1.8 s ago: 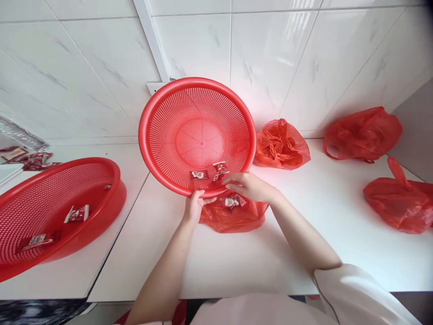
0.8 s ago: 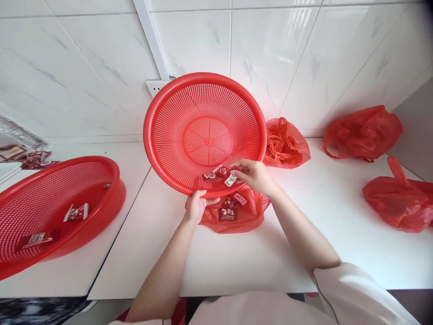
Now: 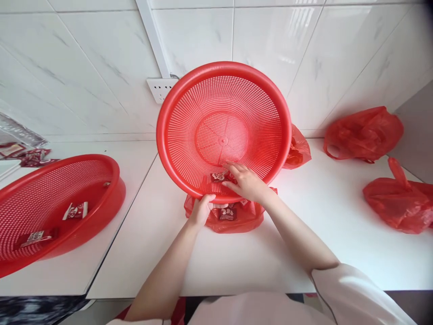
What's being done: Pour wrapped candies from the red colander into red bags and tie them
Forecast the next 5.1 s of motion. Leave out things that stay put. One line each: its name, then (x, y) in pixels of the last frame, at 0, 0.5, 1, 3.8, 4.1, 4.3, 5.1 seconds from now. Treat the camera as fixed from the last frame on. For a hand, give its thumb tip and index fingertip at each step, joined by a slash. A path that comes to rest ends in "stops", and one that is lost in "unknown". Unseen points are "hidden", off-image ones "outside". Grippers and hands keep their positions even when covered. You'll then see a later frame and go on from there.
red plastic colander: (224, 134) (216, 135) (191, 131) outside outside (10, 252) (31, 238)
red plastic colander: (55, 212) (55, 212) (55, 212) hidden (183, 153) stops
dark red wrapped candy: (218, 176) (224, 190) (226, 185) hidden hidden hidden hidden
left hand: (216, 194)/(218, 184) (212, 191)/(213, 185) (199, 186)/(199, 185) unknown
right hand: (223, 183)/(222, 168) (224, 199)/(217, 190) (230, 188)/(228, 192) (120, 260)/(117, 237) (96, 253)/(100, 234) (101, 242)/(98, 227) (257, 196)/(251, 194)

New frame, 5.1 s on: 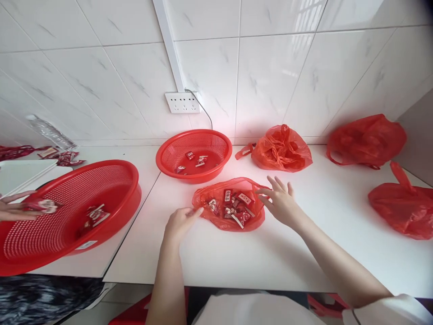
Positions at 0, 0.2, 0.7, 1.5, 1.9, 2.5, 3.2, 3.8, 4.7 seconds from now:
red plastic bag: (230, 205) (231, 203) (249, 203) (246, 183) (248, 182) (240, 201) (236, 194) (245, 188) (364, 174)
left hand: (201, 207)/(196, 217) (200, 205)/(194, 215) (202, 203)/(200, 202) (184, 156)/(189, 160) (224, 182)/(228, 143) (243, 167)/(256, 179) (234, 172)/(245, 166) (212, 156)/(227, 153) (224, 173)/(223, 173)
right hand: (260, 194)/(254, 193) (270, 191)/(264, 191) (310, 154)/(310, 146) (331, 132)/(339, 134) (293, 148)/(296, 149) (261, 169)/(256, 169) (245, 163)/(230, 150) (296, 137)/(280, 169) (252, 185)/(252, 172)

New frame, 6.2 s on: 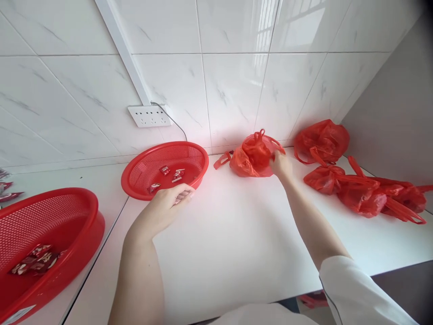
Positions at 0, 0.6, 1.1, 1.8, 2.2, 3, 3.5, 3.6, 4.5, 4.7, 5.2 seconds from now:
red plastic bag: (260, 155) (235, 187) (232, 189) (234, 212) (234, 218) (212, 209) (219, 220) (219, 219) (213, 219) (212, 221) (212, 227)
left hand: (195, 194)/(197, 194) (229, 206)/(220, 171) (204, 199)/(202, 197) (232, 213)/(220, 216) (226, 233)/(209, 227) (209, 233)/(210, 238) (198, 229)/(199, 231) (196, 228)/(202, 227) (193, 237)/(193, 241) (198, 231)/(195, 237) (191, 238)/(204, 210)
right hand: (272, 158)/(271, 157) (246, 174)/(244, 175) (249, 174)/(258, 169) (236, 184)/(238, 185) (251, 173)/(251, 167) (217, 216)/(216, 223) unknown

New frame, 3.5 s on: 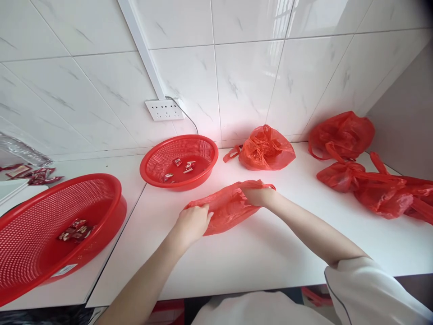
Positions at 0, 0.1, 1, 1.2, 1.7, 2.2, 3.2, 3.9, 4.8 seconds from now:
red plastic colander: (179, 162) (179, 162) (179, 162) (179, 162) (179, 162) (179, 162) (191, 139) (193, 142) (180, 141)
red plastic bag: (227, 208) (227, 207) (220, 207) (219, 209) (220, 215) (217, 214) (215, 211) stops
large red and white candy packet: hidden hidden hidden hidden hidden hidden (215, 175) (220, 178) (208, 206)
left hand: (206, 215)/(207, 217) (205, 214)/(210, 214) (202, 223)/(201, 226) (207, 218)/(203, 223) (200, 224)/(212, 200) (202, 203)/(205, 195) (196, 194)/(196, 189) (197, 193)/(199, 189) (192, 191)/(192, 188)

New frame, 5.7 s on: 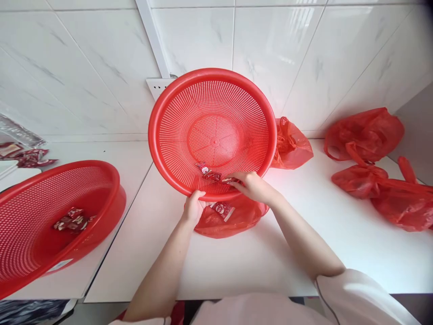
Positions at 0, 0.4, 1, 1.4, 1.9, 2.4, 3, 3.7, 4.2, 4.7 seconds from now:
red plastic colander: (212, 135) (212, 135) (220, 133) (237, 139) (209, 131) (201, 132) (203, 131) (253, 145) (227, 135) (229, 137)
small red and white wrapped candy: (229, 181) (240, 212) hidden hidden hidden hidden hidden hidden hidden hidden
red wrapped candy: hidden (227, 181) (237, 212) stops
dark red wrapped candy: (214, 176) (214, 176) (214, 176) (224, 185) (229, 178) (237, 198) hidden hidden hidden hidden
pink and white wrapped candy: (204, 169) (204, 169) (204, 169) (204, 169) (204, 169) (204, 169) (204, 169) (226, 187) (239, 177) (240, 179)
left hand: (206, 191)/(208, 188) (207, 191)/(209, 189) (211, 193)/(213, 189) (217, 197)/(219, 190) (206, 191)/(209, 184) (203, 189)/(207, 182) (204, 189)/(207, 184) (225, 202)/(227, 197) (214, 195)/(218, 190) (214, 195)/(219, 189)
right hand: (232, 183)/(223, 180) (231, 181)/(231, 184) (231, 183)/(226, 177) (224, 188)/(222, 184) (232, 181)/(238, 186) (233, 208)/(228, 204) (230, 190)/(225, 189) (227, 192)/(218, 181) (239, 164)/(230, 167) (233, 170)/(228, 168)

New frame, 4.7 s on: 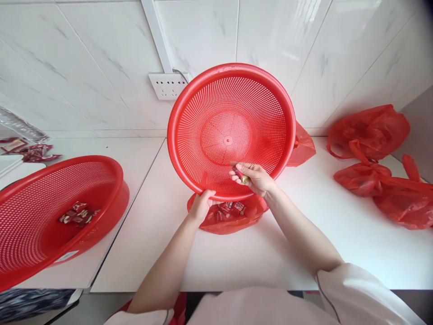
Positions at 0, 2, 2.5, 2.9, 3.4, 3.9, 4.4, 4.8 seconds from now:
red plastic colander: (58, 218) hidden hidden hidden (188, 152) stops
red plastic colander: (231, 133) (153, 75) outside outside (48, 212) (47, 196) stops
red plastic bag: (229, 215) (229, 215) (229, 215) (229, 215) (229, 215) (229, 215) (233, 210) (238, 211)
right hand: (235, 166)/(230, 164) (254, 170)/(264, 154) (152, 261)/(148, 236) (119, 239)/(116, 222) (116, 219)/(113, 201) (148, 227)/(138, 210) (267, 190)/(262, 174) (265, 175)/(260, 160)

